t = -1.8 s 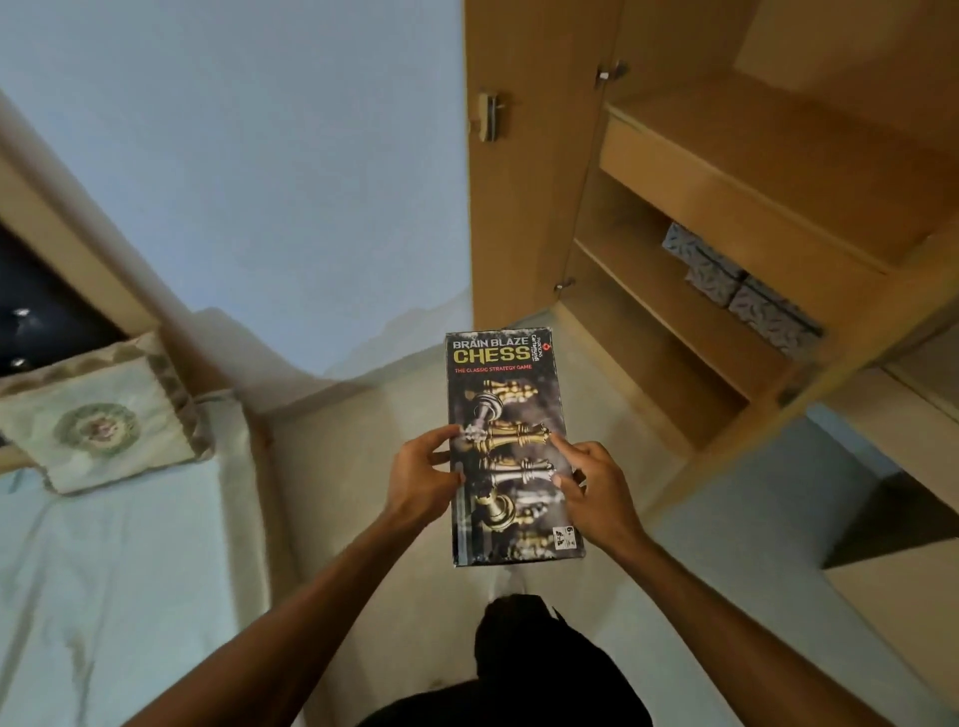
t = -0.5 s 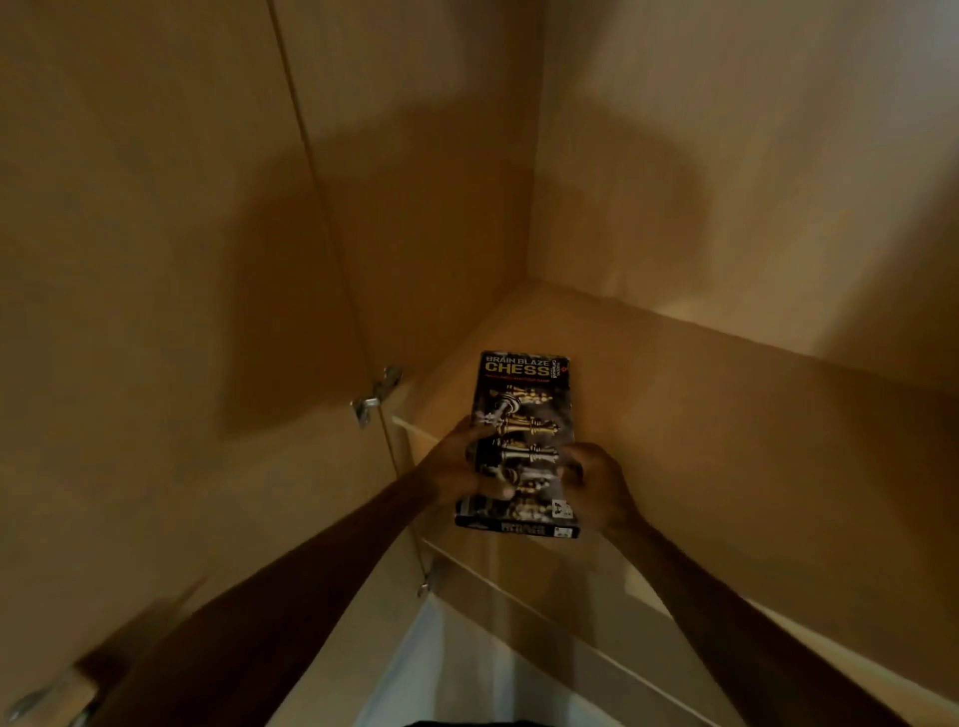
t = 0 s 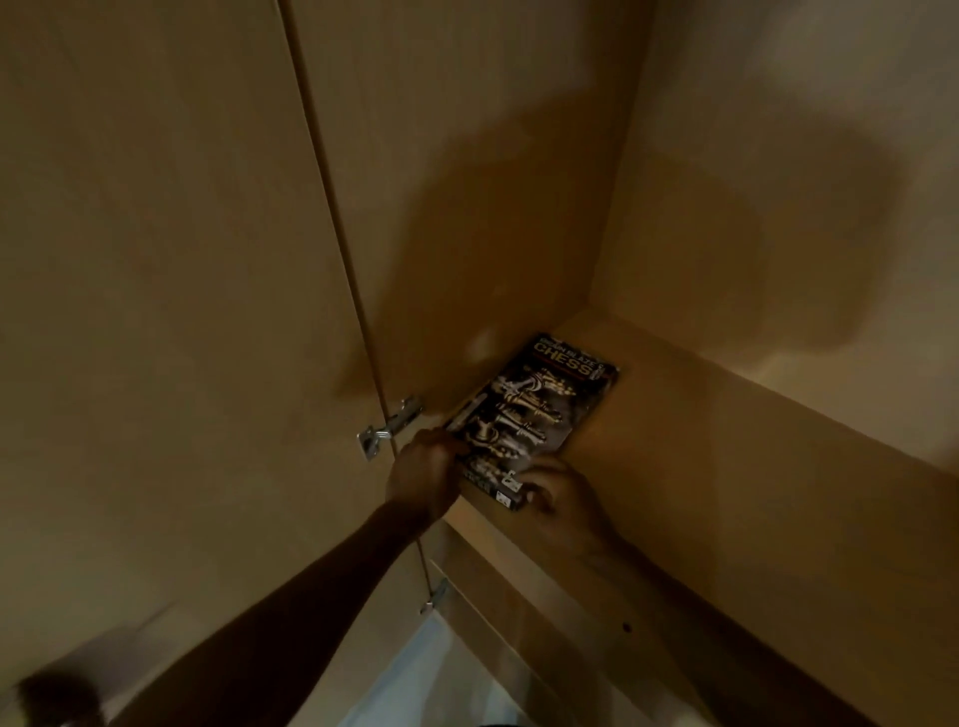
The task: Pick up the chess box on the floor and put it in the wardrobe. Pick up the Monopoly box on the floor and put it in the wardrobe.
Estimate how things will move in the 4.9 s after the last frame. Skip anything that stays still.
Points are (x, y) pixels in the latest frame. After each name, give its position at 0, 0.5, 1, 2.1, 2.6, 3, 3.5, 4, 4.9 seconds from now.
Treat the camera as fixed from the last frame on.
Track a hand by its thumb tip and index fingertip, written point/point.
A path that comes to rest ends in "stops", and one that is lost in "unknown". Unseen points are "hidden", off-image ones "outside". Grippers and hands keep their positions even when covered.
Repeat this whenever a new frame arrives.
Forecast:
left hand: (454, 466)/(471, 448) (448, 483)/(453, 444) outside unknown
right hand: (527, 499)/(515, 478) (525, 502)/(501, 461) outside/(372, 710) unknown

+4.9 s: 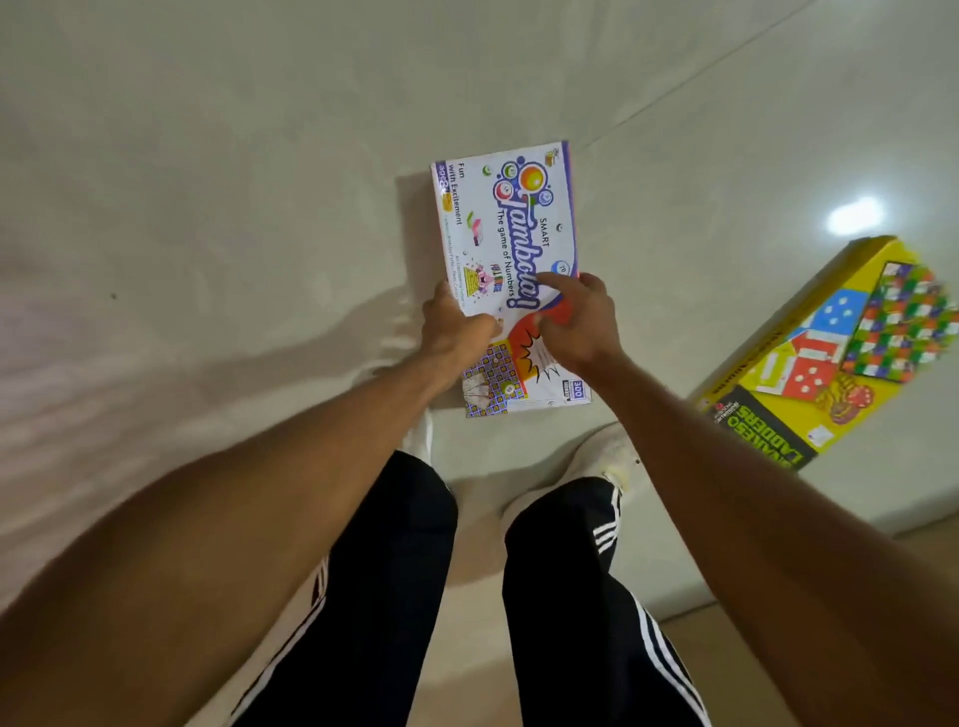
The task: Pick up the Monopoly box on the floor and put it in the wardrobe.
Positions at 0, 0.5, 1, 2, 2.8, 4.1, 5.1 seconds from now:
white Tambola box: (511, 279) hidden hidden hidden outside outside outside

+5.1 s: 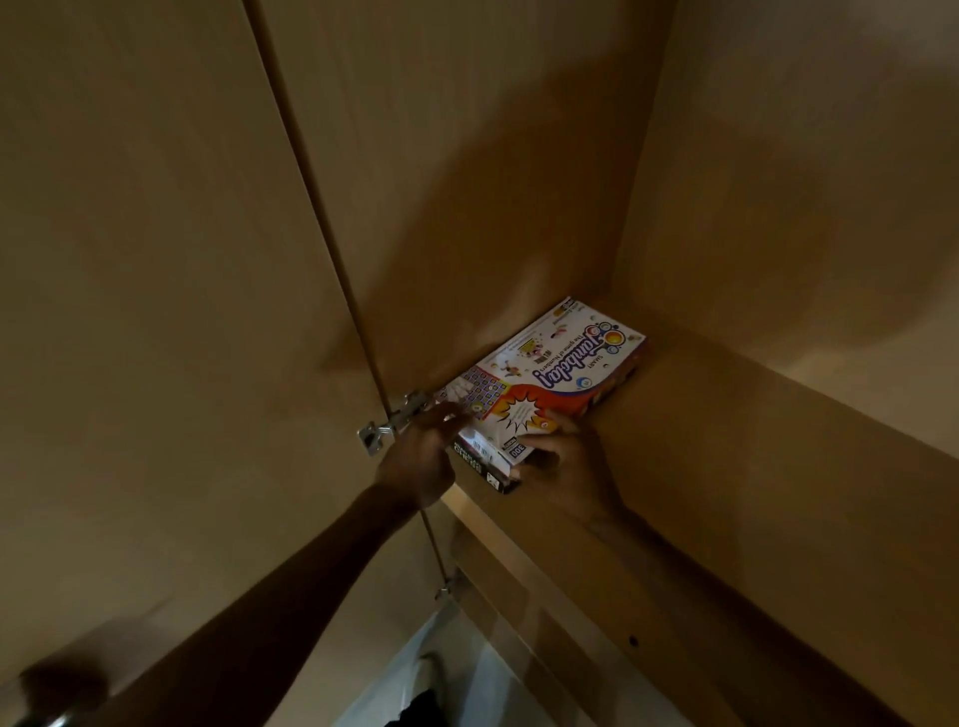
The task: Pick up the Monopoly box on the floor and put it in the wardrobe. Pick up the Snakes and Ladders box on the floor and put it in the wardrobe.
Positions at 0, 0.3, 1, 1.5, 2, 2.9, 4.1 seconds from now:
white Tambola box: (542, 378) (542, 381) (527, 418) hidden hidden hidden hidden
left hand: (426, 453)/(471, 413) (428, 462)/(465, 414) (330, 656)/(331, 621) outside unknown
right hand: (509, 471)/(518, 441) (502, 478)/(510, 450) (427, 618)/(429, 580) outside unknown

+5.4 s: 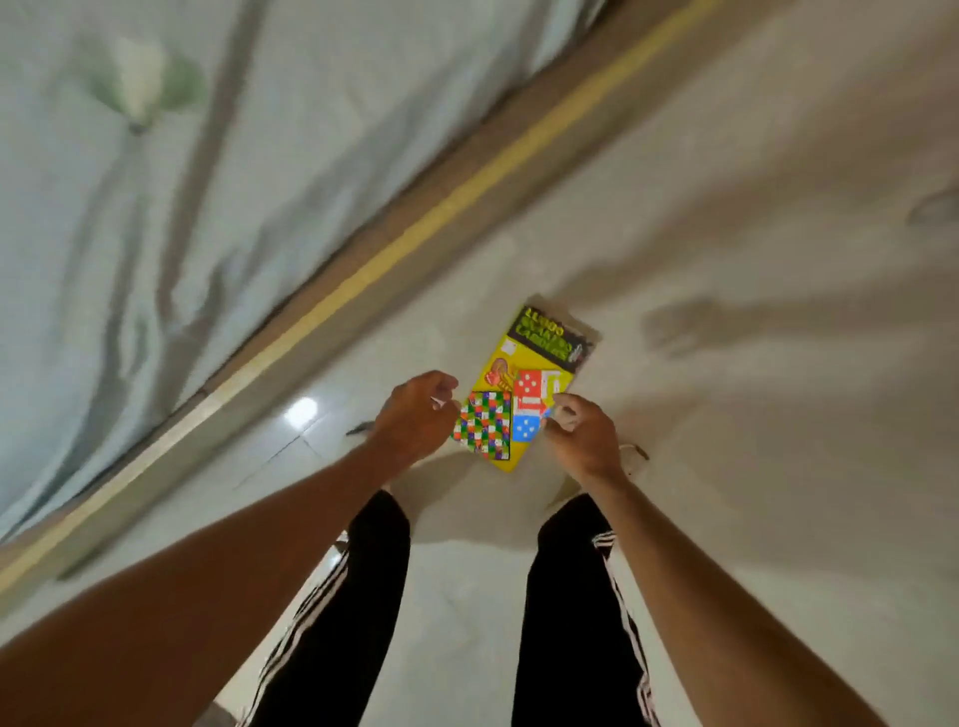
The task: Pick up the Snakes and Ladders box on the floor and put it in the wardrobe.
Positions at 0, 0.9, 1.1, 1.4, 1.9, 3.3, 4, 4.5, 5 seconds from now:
yellow Ludo Snakes and Ladders box: (520, 388) (642, 461) outside hidden hidden hidden hidden hidden hidden
left hand: (452, 406)/(455, 391) (612, 495)/(604, 433) outside unknown
right hand: (542, 425)/(550, 402) (632, 499)/(672, 436) outside unknown

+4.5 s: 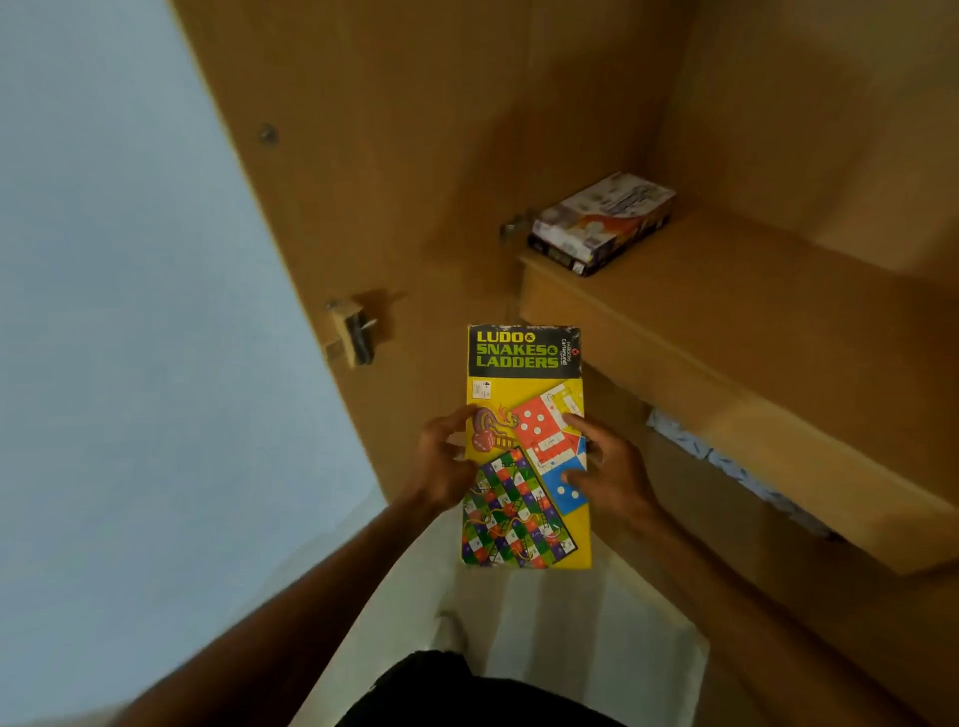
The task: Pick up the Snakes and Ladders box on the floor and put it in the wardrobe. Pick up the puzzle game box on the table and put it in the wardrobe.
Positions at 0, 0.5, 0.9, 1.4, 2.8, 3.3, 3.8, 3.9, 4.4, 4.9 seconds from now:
yellow Ludo Snakes and Ladders box: (526, 444) (616, 219) (644, 168) (649, 147) (562, 211) hidden hidden hidden hidden hidden
left hand: (499, 458)/(492, 410) (593, 249)/(592, 233) (596, 256)/(615, 204) (565, 217)/(572, 202) (353, 525)/(346, 508) outside unknown
right hand: (565, 476)/(565, 421) (629, 282)/(637, 254) (644, 222)/(649, 206) (611, 242)/(610, 225) (419, 461)/(405, 445) outside unknown

